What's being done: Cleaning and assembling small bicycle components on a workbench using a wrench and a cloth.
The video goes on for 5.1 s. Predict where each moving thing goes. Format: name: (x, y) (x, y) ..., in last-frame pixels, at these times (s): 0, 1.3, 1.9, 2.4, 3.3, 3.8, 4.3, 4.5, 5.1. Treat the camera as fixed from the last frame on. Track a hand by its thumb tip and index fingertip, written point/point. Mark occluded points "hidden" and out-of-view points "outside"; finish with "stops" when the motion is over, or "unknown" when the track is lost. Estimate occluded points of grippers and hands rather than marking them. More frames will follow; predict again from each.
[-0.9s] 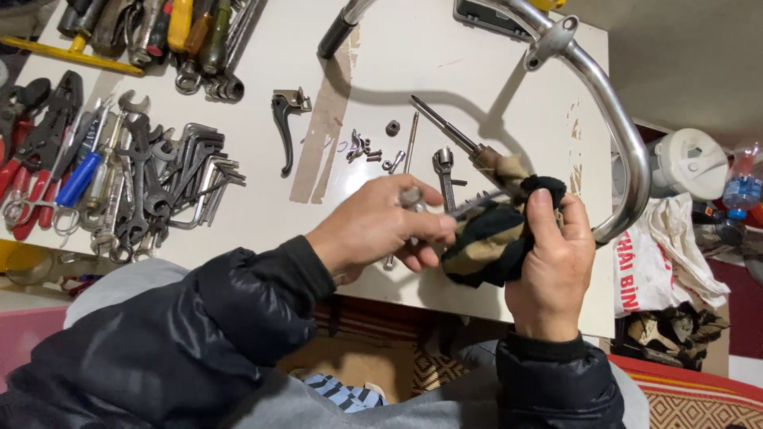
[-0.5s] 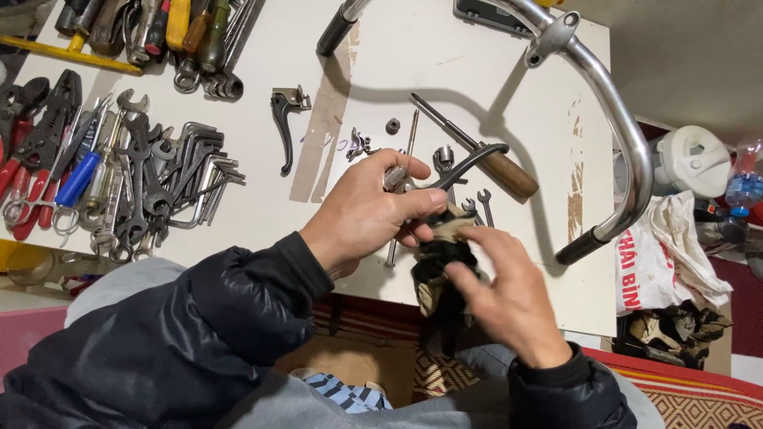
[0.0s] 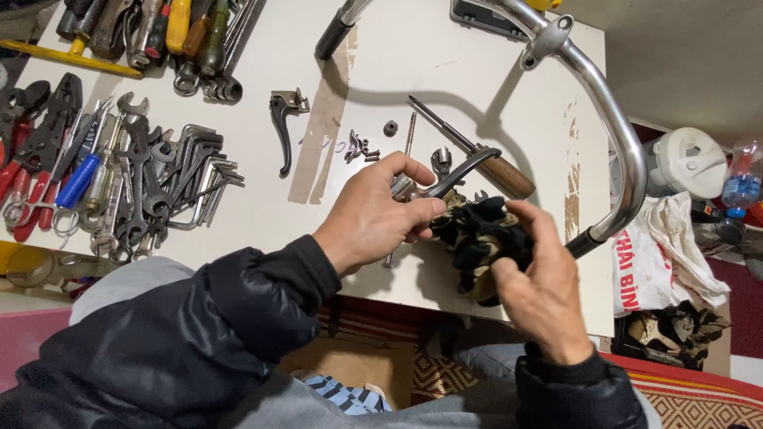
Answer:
black brake lever with silver clamp: (441, 184) (455, 173) (459, 190) (474, 225) (419, 223) (440, 213) (419, 186) (442, 179) (434, 175)
black and tan cloth: (483, 242) (504, 213) (523, 196) (493, 280) (447, 269) (464, 280) (438, 244) (465, 267) (460, 261)
left hand: (442, 204)/(432, 183) (443, 202)/(439, 174) (467, 216)/(461, 189) (448, 224)/(494, 193) (423, 252)/(441, 204) (426, 230)/(464, 183) (429, 195)/(426, 164) (440, 195)/(456, 148) (442, 178)/(443, 132)
right hand: (507, 272)/(511, 203) (572, 220)/(550, 193) (517, 221)/(525, 162) (493, 258)/(464, 242) (464, 282)/(452, 246) (458, 256)/(462, 245) (446, 260)/(447, 212) (460, 243)/(453, 208) (453, 236)/(456, 210)

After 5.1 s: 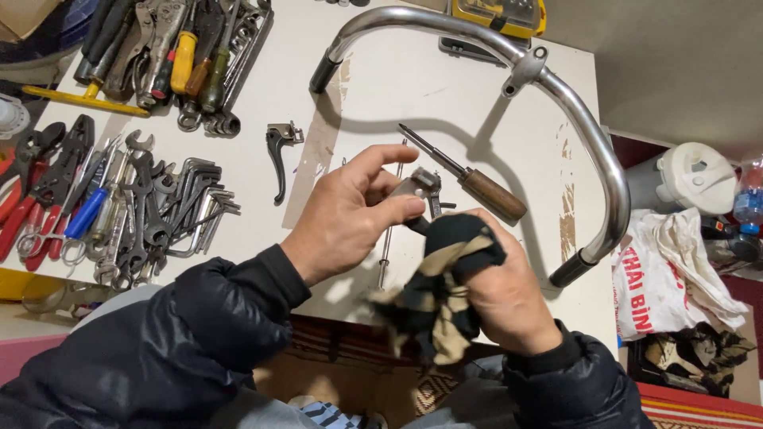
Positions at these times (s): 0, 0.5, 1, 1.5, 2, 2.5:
black brake lever with silver clamp: (414, 200) (410, 202) (411, 193) (368, 158) (406, 219) (413, 234)
black and tan cloth: (444, 284) (434, 262) (440, 261) (468, 240) (474, 213) (464, 231)
left hand: (419, 204)/(421, 160) (419, 196)/(410, 169) (432, 210)/(447, 197) (372, 146)/(380, 146) (424, 182)/(417, 220) (420, 180)/(427, 251)
right hand: (436, 259)/(439, 233) (431, 266)/(450, 230) (424, 259)/(463, 221) (507, 209)/(500, 195) (475, 230)/(490, 173) (454, 223)/(469, 201)

